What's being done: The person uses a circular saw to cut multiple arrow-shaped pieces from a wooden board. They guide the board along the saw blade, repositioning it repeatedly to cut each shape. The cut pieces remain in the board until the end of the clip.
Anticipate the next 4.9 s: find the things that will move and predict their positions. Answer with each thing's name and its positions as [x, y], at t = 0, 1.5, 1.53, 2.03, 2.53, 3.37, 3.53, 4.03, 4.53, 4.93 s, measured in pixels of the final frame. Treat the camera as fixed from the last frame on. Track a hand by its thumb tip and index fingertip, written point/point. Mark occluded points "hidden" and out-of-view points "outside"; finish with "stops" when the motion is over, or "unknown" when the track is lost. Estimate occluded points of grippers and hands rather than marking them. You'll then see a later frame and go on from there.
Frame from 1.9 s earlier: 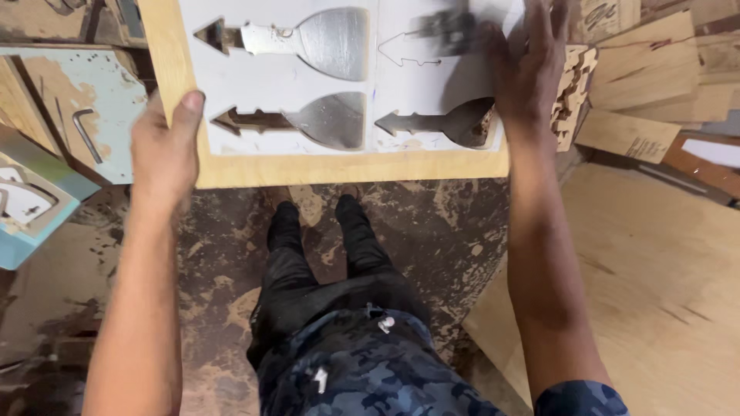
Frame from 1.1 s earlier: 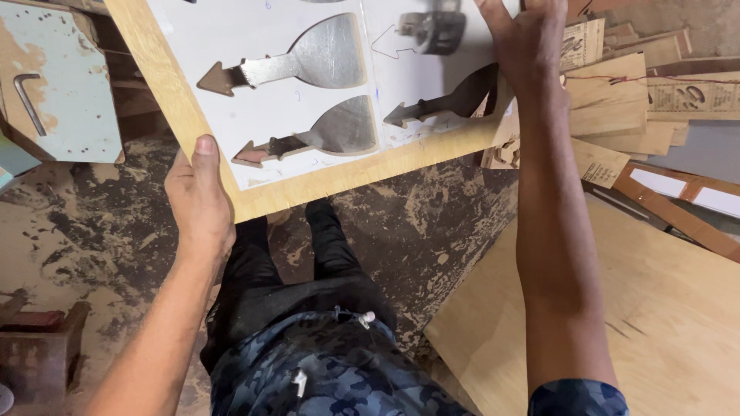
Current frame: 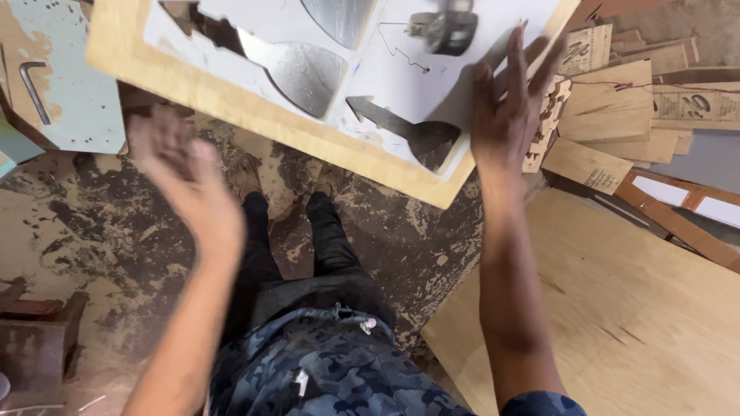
wooden board with paper template and arrow-shaped cutouts: [347, 64] [386, 61] [387, 61] [390, 60] [389, 63] [421, 70] [426, 74] [431, 83] [431, 78] [415, 71]
left hand: [211, 143]/[149, 121] [254, 75]/[254, 71] [254, 75]/[253, 70] [248, 66]/[241, 61] [247, 59]/[238, 47] unknown
right hand: [483, 73]/[501, 48] [488, 129]/[528, 101] [486, 128]/[529, 100] [479, 139]/[517, 113] [478, 141]/[516, 117] [441, 193]/[438, 178] [426, 203]/[420, 190] [417, 210]/[407, 200] [459, 195]/[450, 184] [508, 159]/[508, 145]

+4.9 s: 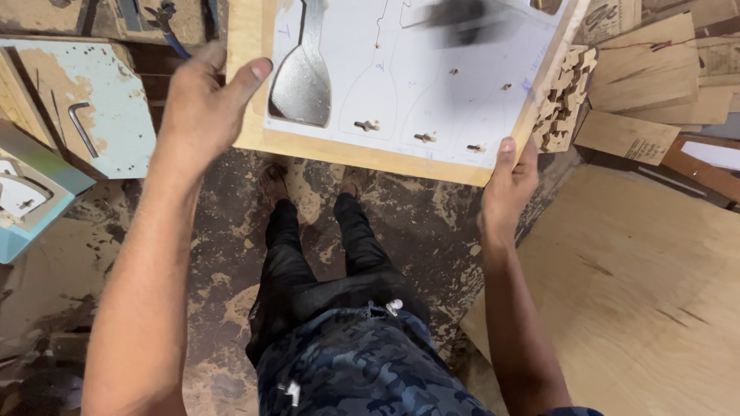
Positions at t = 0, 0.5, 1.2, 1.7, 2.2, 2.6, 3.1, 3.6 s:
wooden board with paper template and arrow-shaped cutouts: [399, 64] [399, 61] [371, 60] [385, 59] [395, 60] [391, 60] [389, 59] [394, 54]
left hand: [263, 66]/[251, 51] [293, 119]/[289, 113] [340, 158]/[345, 150] [317, 143]/[320, 134] [269, 100]/[275, 96] [248, 67]/[255, 58] [247, 60]/[252, 47] [249, 52]/[247, 38]
right hand: [510, 141]/[510, 126] [556, 62]/[561, 41] unknown

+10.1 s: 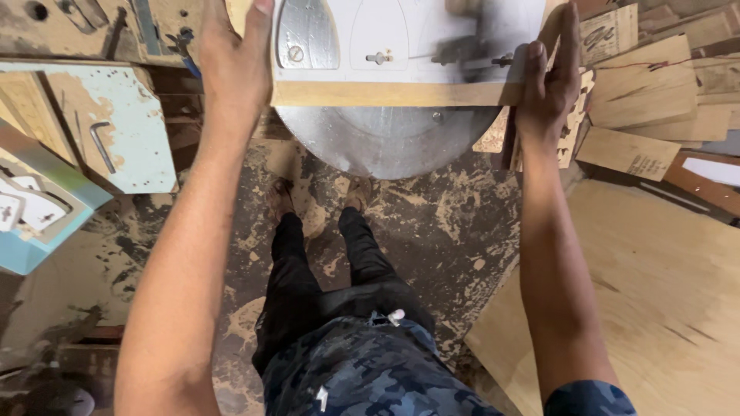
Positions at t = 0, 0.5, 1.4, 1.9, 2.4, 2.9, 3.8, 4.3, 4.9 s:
wooden board with paper template and arrow-shaped cutouts: [399, 40] [391, 41] [330, 52] [307, 60] [250, 67] [253, 78] [248, 68] [238, 64] [240, 66]
left hand: [261, 1]/outside [266, 18]/outside [273, 78]/[252, 60] unknown
right hand: [541, 49]/[572, 10] [544, 26]/[548, 12] [393, 95]/[459, 59] [412, 101]/[467, 49] [427, 90]/[452, 49] [439, 68]/[450, 44] [434, 56]/[447, 25] [429, 66]/[428, 47] [430, 60]/[443, 21]

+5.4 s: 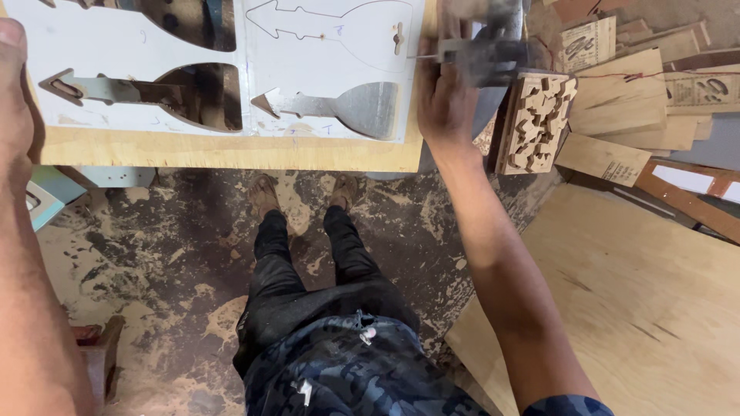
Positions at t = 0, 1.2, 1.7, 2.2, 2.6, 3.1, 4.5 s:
wooden board with paper template and arrow-shaped cutouts: [231, 58] [230, 73] [255, 102] [295, 122] [310, 132] [316, 139] [325, 140]
left hand: [15, 45]/[34, 34] [32, 80]/[49, 66] unknown
right hand: [423, 52]/[446, 10] [444, 73]/[447, 47] [456, 51]/[451, 55] [444, 182]/[485, 151] [415, 250]/[440, 226] [442, 242]/[468, 218] [460, 225]/[478, 200]

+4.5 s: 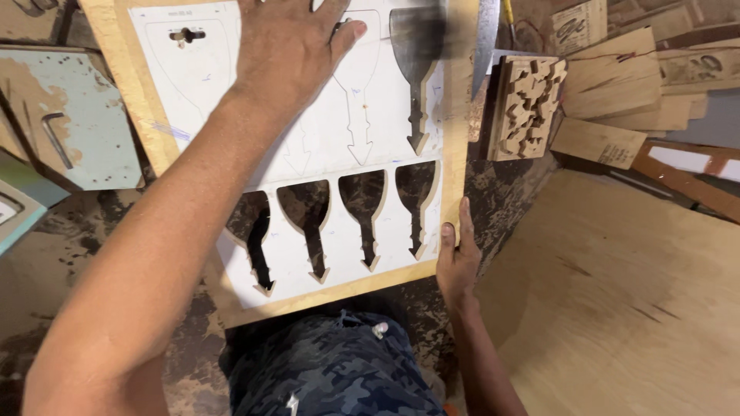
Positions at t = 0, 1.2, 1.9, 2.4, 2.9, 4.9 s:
wooden board with paper template and arrow-shaped cutouts: [303, 150] [314, 151] [322, 150] [329, 147] [344, 140] [299, 115]
left hand: [359, 27]/outside [350, 19]/outside [349, 14]/outside [341, 10]/outside unknown
right hand: [445, 228]/[462, 202] [473, 198]/[487, 172] [494, 175]/[505, 148] [502, 155]/[512, 126] [514, 130]/[525, 101] [428, 211]/[452, 183]

